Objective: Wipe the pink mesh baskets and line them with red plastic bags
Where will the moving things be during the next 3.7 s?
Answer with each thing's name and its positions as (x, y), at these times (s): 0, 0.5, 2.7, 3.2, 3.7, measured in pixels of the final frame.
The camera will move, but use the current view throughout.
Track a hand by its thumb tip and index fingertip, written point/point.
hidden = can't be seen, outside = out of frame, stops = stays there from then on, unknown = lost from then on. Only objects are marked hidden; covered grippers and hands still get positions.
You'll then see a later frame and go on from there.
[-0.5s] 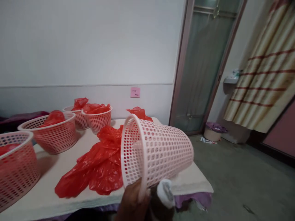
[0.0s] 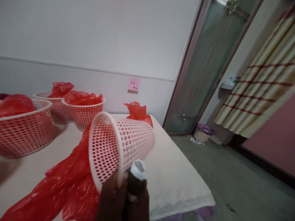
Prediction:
pink mesh basket: (121, 147) (116, 148) (147, 141) (152, 151) (151, 154)
white and brown cloth: (137, 178) (131, 176) (164, 174) (170, 190) hidden
left hand: (128, 174)/(129, 166) (124, 173)/(121, 166) (159, 177)/(161, 175) (163, 172)/(167, 170) (175, 195)/(173, 174)
right hand: (132, 179)/(128, 175) (124, 178)/(127, 166) (148, 178)/(147, 178) (153, 196)/(158, 190) unknown

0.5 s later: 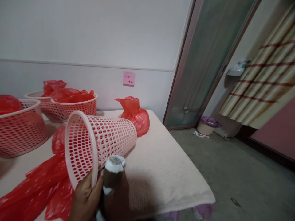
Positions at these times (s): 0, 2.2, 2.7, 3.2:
pink mesh basket: (98, 145) (133, 137) (136, 148) (137, 151)
white and brown cloth: (113, 175) (152, 172) (158, 190) hidden
left hand: (104, 172)/(105, 164) (142, 176)/(145, 174) (144, 172)/(152, 168) (157, 198)/(159, 172)
right hand: (104, 178)/(109, 165) (133, 177)/(134, 176) (138, 196)/(146, 189) unknown

